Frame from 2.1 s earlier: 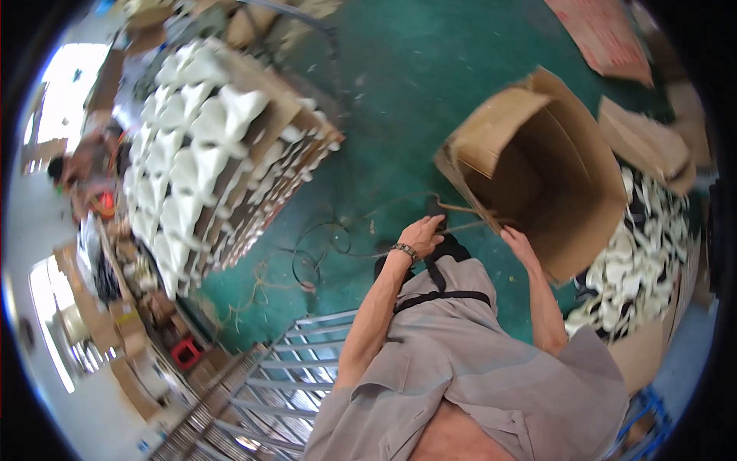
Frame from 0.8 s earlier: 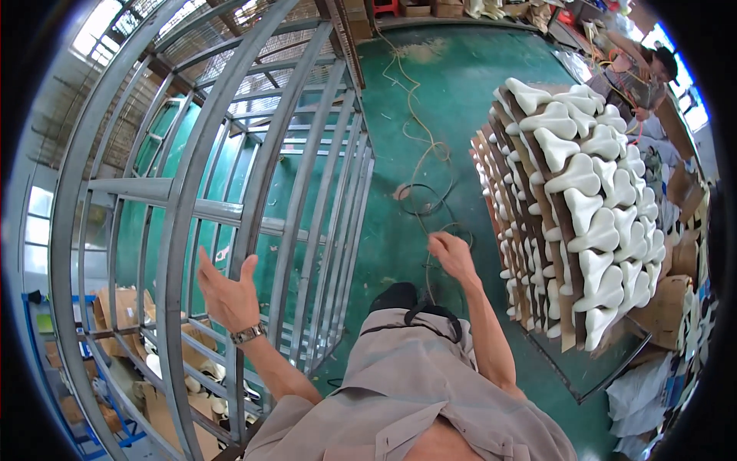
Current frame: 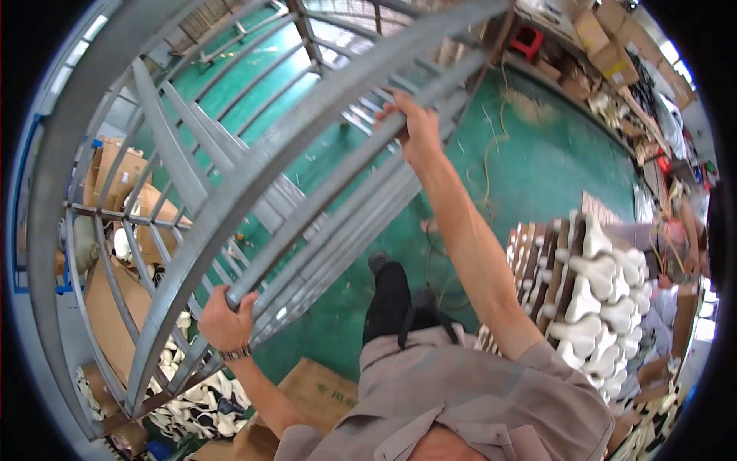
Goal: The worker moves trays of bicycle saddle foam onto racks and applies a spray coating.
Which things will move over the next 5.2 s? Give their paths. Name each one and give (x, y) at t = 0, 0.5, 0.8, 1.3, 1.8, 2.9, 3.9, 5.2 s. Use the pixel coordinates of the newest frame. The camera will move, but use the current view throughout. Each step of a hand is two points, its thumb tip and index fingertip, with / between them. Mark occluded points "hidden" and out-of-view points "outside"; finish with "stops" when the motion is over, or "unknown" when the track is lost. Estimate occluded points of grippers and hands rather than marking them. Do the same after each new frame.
grey metal rack: (242, 190) (238, 161) (224, 157) (377, 346) stops
left hand: (257, 293)/(225, 290) (223, 248)/(201, 255) (219, 255)/(198, 259) (342, 283)/(342, 266) (364, 268)/(369, 251) (400, 398)/(406, 383) (403, 427)/(404, 416) outside/(459, 459)
right hand: (399, 92)/(394, 99) (360, 79)/(365, 81) (352, 87)/(355, 90) (368, 269)/(377, 268) (393, 411)/(389, 408) (407, 422)/(404, 421) (439, 452)/(438, 448) (524, 450)/(522, 447)

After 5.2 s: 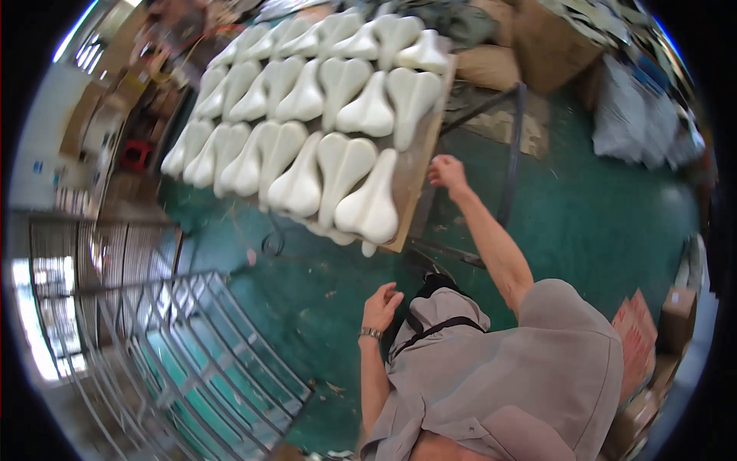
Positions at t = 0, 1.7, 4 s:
brown tray of white saddle foams: (305, 115) (320, 126) outside
left hand: (402, 295)/(395, 283) (388, 243)/(388, 237) outside
right hand: (435, 159)/(432, 162) (428, 152)/(425, 153) outside/(249, 450)

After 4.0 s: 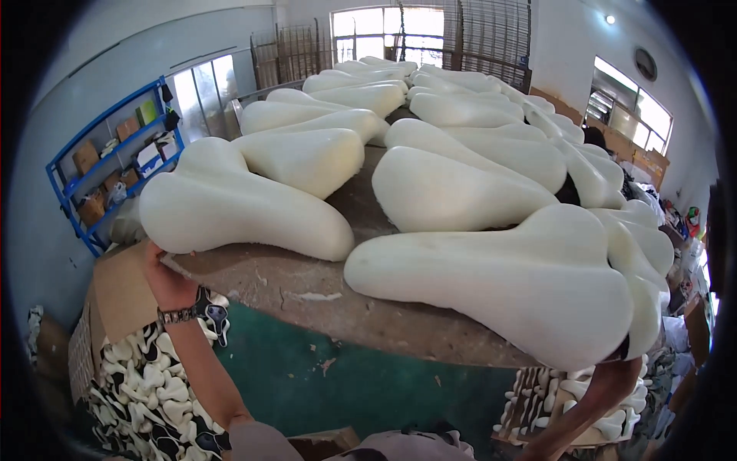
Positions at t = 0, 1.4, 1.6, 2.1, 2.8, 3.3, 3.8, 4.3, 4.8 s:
brown tray of white saddle foams: (397, 161) (360, 89) (361, 85) (361, 85) hidden hidden hidden hidden hidden
pair of yellowish hoses: hidden hidden hidden hidden outside outside (444, 430) (447, 319) (492, 322)
left hand: (159, 240)/(168, 232) (322, 115)/(292, 92) (281, 120)/(253, 106) (327, 357)/(327, 348) (460, 333)/(466, 332) outside (473, 438)/(475, 451) (482, 293)/(490, 309) (512, 297)/(515, 299)
right hand: (635, 359)/(632, 341) (372, 136)/(389, 100) (349, 142)/(354, 102) (429, 388)/(430, 388) outside outside outside (373, 457)/(368, 450) outside

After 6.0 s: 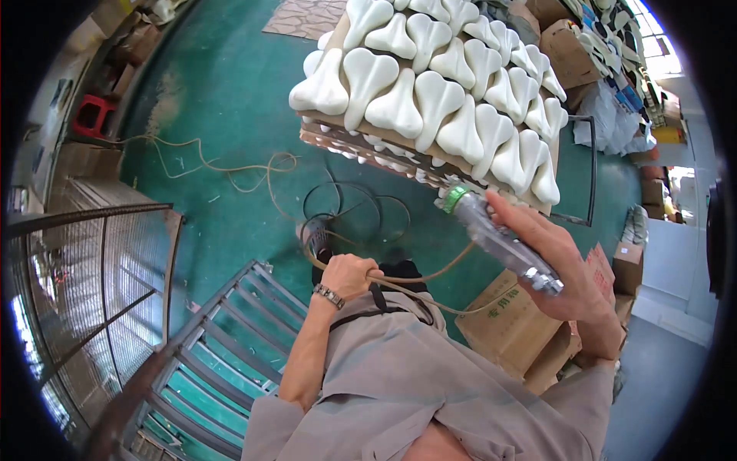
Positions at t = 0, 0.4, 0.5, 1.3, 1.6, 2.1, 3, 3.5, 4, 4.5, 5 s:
silver spray gun with green nozzle: (501, 240) (450, 113) (449, 110) (387, 154) (425, 173) (494, 144) (540, 199) (575, 239) (613, 244) (601, 262) (537, 266)
pair of yellowish hoses: (382, 280) (373, 286) (372, 287) (363, 286) (364, 288) (369, 290) (374, 294) (413, 291) (453, 302) (477, 313) (496, 317)
left hand: (374, 271)/(373, 273) (359, 269)/(353, 270) (355, 267)/(348, 269) (349, 266)/(345, 265) (354, 267)/(347, 267) (363, 268)/(357, 267) (375, 273)/(371, 272) (428, 278)/(421, 276) (480, 295)/(473, 290) (517, 298)/(516, 286) (556, 296)/(581, 281)
right hand: (512, 271)/(496, 192) (420, 141)/(400, 69) (417, 117)/(398, 48) (350, 159)/(387, 91) (415, 184)/(419, 104) (481, 166)/(489, 92) (535, 232)/(544, 152) (580, 268)/(573, 199) (619, 259)/(618, 218) (609, 276)/(612, 231) (554, 291)/(554, 248)

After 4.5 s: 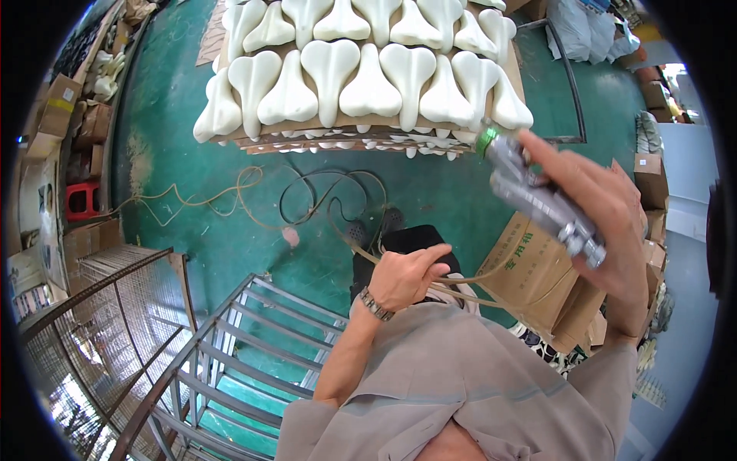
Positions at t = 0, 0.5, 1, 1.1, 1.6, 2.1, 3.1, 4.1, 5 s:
silver spray gun with green nozzle: (539, 196) (461, 223) (493, 208) (530, 181) (549, 198) (565, 184) (615, 181) (627, 186) (646, 199)
pair of yellowish hoses: (440, 282) (472, 302) (478, 311) (473, 310) (457, 284) (470, 283) (547, 265) (551, 262) (568, 257)
left hand: (449, 268)/(446, 251) (486, 263)/(513, 237) (505, 287)/(503, 267) (493, 283)/(486, 265) (467, 256)/(457, 255) (484, 259)/(468, 258) (555, 243)/(542, 246) (559, 239)/(547, 242) (574, 239)/(563, 241)
right hand: (558, 222)/(530, 131) (493, 252)/(464, 191) (496, 232)/(487, 174) (523, 209)/(518, 144) (552, 219)/(544, 136) (568, 199)/(557, 140) (616, 195)/(611, 151) (629, 198)/(624, 163) (648, 208)/(646, 174)

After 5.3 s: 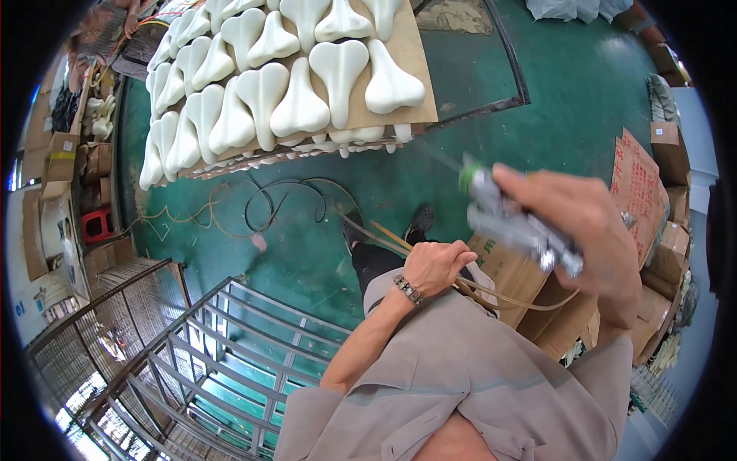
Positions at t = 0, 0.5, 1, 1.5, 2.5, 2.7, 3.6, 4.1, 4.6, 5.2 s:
light plywood tray of white saddle foams: (265, 69) (265, 69) (265, 69) (265, 69) (265, 69) (265, 69) (265, 69) (259, 67) (256, 91) (225, 81)
silver spray gun with green nozzle: (518, 219) (556, 185) (575, 202) (583, 227) (605, 286) (593, 311) hidden hidden hidden hidden
pair of yellowish hoses: (463, 284) (494, 283) (496, 288) (489, 300) (480, 308) (497, 317) (492, 192) (478, 149) hidden hidden
left hand: (473, 256)/(458, 257) (496, 258)/(484, 260) (498, 262)/(487, 264) (494, 275)/(482, 275) (464, 263)/(462, 261) (452, 242)/(453, 240) (500, 193)/(498, 168) (399, 126)/(403, 123) (398, 130)/(401, 126) (461, 260)/(457, 246)
right hand: (535, 235)/(505, 166) (567, 212)/(545, 146) (583, 220)/(571, 161) (590, 243)/(585, 187) (596, 299)/(604, 279) (592, 292)/(587, 298) (569, 288)/(568, 287) (451, 80)/(446, 87) (377, 7)/(365, 13) outside

